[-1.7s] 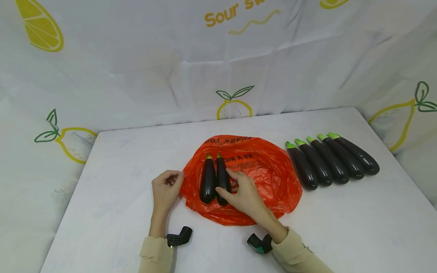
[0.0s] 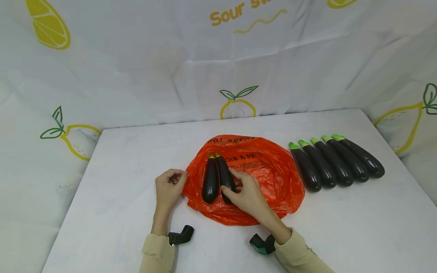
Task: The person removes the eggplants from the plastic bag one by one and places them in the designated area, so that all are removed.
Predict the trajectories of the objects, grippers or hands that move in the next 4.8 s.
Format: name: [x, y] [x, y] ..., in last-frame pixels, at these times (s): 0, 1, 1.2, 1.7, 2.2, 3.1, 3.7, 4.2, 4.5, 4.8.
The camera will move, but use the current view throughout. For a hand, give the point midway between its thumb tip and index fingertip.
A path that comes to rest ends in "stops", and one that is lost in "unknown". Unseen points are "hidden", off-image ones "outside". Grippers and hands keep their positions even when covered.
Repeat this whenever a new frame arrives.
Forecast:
dark purple eggplant with green stem: [225, 180] [235, 181] [238, 182] [246, 185] [260, 188] [295, 200] [322, 211] [340, 224] [345, 229] [343, 230]
right hand: [230, 179] [240, 182] [242, 184] [251, 188] [265, 192] [301, 206] [330, 217] [348, 228] [353, 234] [351, 235]

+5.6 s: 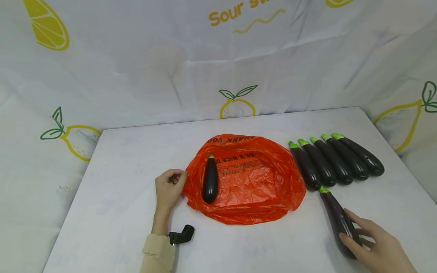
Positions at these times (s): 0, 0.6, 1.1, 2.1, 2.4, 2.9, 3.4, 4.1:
right hand: [347, 226] [347, 223] [348, 218] [321, 201] [305, 194] [296, 188] [274, 181] [246, 176]

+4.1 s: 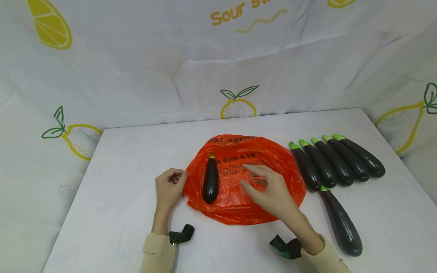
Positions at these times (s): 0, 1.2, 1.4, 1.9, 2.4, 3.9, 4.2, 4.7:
dark purple eggplant with green stem: [210, 180] [210, 180] [211, 180] [213, 180] [219, 180] [246, 184] [258, 182] [276, 189]
right hand: [246, 176] [217, 178] [216, 179] [218, 180] [223, 180] [254, 187] [267, 187] [287, 195]

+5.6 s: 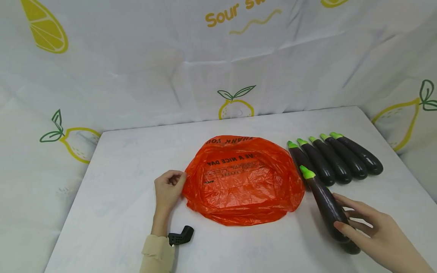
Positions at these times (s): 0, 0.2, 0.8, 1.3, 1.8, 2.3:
dark purple eggplant with green stem: [328, 205] [340, 209] [366, 220] [362, 222] [359, 218] [357, 216]
right hand: [339, 210] [353, 214] [382, 225] [375, 227] [370, 224] [370, 222]

